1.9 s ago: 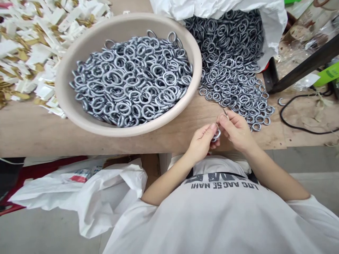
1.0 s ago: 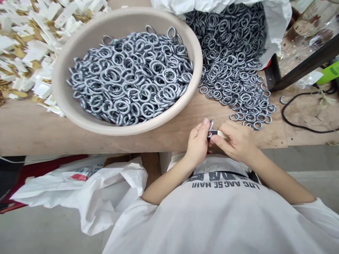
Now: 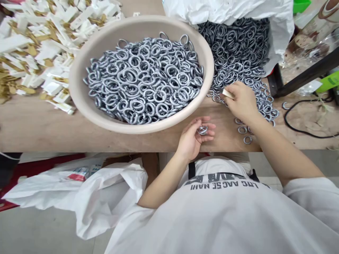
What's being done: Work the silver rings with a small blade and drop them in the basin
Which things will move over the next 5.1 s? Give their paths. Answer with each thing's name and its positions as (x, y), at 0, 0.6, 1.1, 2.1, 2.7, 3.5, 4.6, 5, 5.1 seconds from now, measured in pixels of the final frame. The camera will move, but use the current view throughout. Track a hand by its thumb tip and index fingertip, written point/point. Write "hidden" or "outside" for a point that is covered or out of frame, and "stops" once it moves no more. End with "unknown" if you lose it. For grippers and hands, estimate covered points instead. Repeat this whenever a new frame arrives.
small blade with cream handle: (227, 93) (236, 125) (228, 132) (227, 106) (234, 120) (227, 132) (236, 127) (229, 132) (229, 134)
bunch of silver rings: (202, 130) (224, 132) (221, 133) (210, 138) (220, 138) (221, 135) stops
left hand: (203, 118)/(209, 119) (224, 119)/(224, 133) (222, 119)/(221, 133) (213, 127)/(213, 140) (224, 120)/(225, 138) (226, 126)/(222, 139) (228, 120)/(224, 132) (227, 116)/(223, 131) (226, 116)/(223, 132)
right hand: (219, 96)/(221, 100) (224, 126)/(223, 123) (223, 135)/(232, 141) (221, 107)/(226, 109) (225, 124)/(222, 127) (226, 129)/(235, 138) (225, 128)/(227, 123) (225, 136)/(232, 140) (223, 137)/(231, 140)

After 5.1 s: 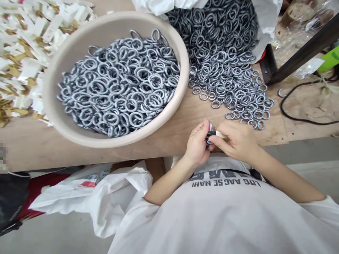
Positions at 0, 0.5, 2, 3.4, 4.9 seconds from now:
small blade with cream handle: (217, 133) (217, 123) (215, 104) (221, 128) (224, 118)
bunch of silver rings: (209, 135) (208, 142) hidden hidden hidden
left hand: (209, 116)/(210, 132) (209, 125)/(209, 140) unknown
right hand: (209, 138)/(221, 140) (211, 128)/(228, 136) (213, 108)/(218, 105) (217, 130)/(220, 133) (214, 124)/(216, 128)

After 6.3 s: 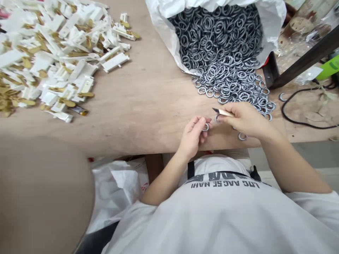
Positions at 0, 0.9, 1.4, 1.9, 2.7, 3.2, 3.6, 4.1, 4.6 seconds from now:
small blade with cream handle: (222, 112) (222, 130) (221, 129) (222, 90) (229, 114) (221, 118) (214, 127) (215, 129) (218, 110)
bunch of silver rings: (205, 127) (216, 130) (215, 132) (208, 131) (210, 117) (211, 125) (207, 129) (209, 131) (193, 129)
left hand: (206, 118)/(210, 123) (217, 120)/(215, 132) (216, 120)/(214, 134) (209, 124)/(213, 130) (209, 110)/(209, 116) (211, 114)/(213, 123) (208, 114)/(209, 127) (212, 118)/(211, 130) (197, 118)/(201, 116)
right hand: (216, 117)/(219, 118) (219, 133)/(228, 140) (218, 134)/(228, 141) (217, 95)/(224, 89) (218, 116)/(221, 113) (209, 124)/(212, 116) (211, 131)/(217, 132) (211, 132)/(220, 136) (214, 113)/(217, 113)

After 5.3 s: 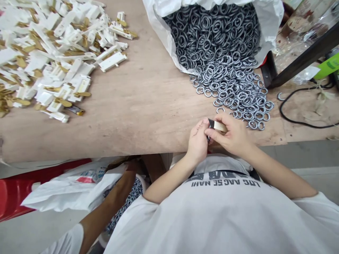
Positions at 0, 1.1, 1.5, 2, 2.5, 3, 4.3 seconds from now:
small blade with cream handle: (217, 126) (208, 127) (221, 110) (222, 118) (217, 129) (219, 100) (226, 104)
bunch of silver rings: (208, 134) (203, 130) (198, 132) (210, 132) (211, 132) (194, 133) (212, 138)
left hand: (208, 116)/(209, 129) (205, 119)/(205, 132) (199, 119)/(204, 121) (210, 119)/(213, 130) (212, 121)/(213, 132) (194, 120)/(200, 119) (211, 123)/(212, 136)
right hand: (207, 130)/(210, 124) (208, 124)/(215, 133) (219, 115)/(221, 114) (214, 121)/(213, 120) (215, 128)/(224, 136) (216, 103)/(220, 102) (218, 109)/(223, 117)

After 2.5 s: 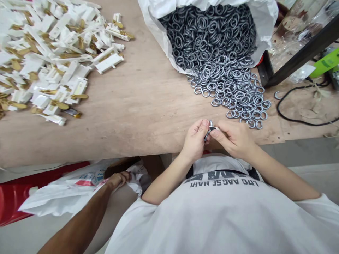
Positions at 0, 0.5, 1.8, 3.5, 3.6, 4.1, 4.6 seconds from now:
small blade with cream handle: (215, 128) (217, 99) (224, 103) (208, 99) (209, 98) (225, 113) (228, 119)
bunch of silver rings: (209, 131) (192, 133) (209, 138) hidden hidden hidden hidden
left hand: (210, 120)/(211, 132) (192, 120)/(197, 119) (209, 122)/(210, 136) unknown
right hand: (213, 128)/(222, 136) (214, 103)/(217, 101) (215, 108)/(221, 116) (208, 103)/(210, 98) (208, 102)/(210, 101) (219, 117)/(224, 128) (217, 125)/(219, 121)

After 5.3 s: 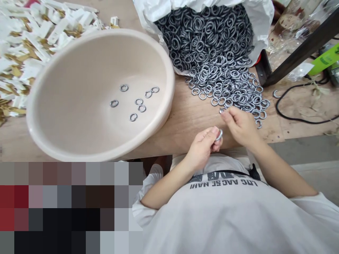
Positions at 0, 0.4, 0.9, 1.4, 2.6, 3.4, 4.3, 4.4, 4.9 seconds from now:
small blade with cream handle: (224, 111) (226, 109) (214, 121) (212, 132) (228, 117) (215, 128) (240, 128) (236, 131) (226, 128)
bunch of silver rings: (219, 135) (203, 123) (204, 131) (205, 128) (217, 129) (206, 127) (207, 134) (216, 135) (213, 131)
left hand: (217, 123)/(214, 140) (206, 122)/(207, 116) (201, 120)/(207, 132) (200, 115)/(205, 132) (208, 121)/(212, 125) (202, 115)/(205, 132) (210, 119)/(210, 129) (217, 121)/(218, 130) (215, 123)/(214, 136)
right hand: (220, 116)/(224, 124) (221, 112)/(223, 114) (204, 121)/(204, 122) (205, 137)/(212, 136) (216, 120)/(215, 120) (213, 129)/(218, 135) (231, 130)/(231, 131) (225, 132)/(224, 132) (216, 131)/(219, 126)

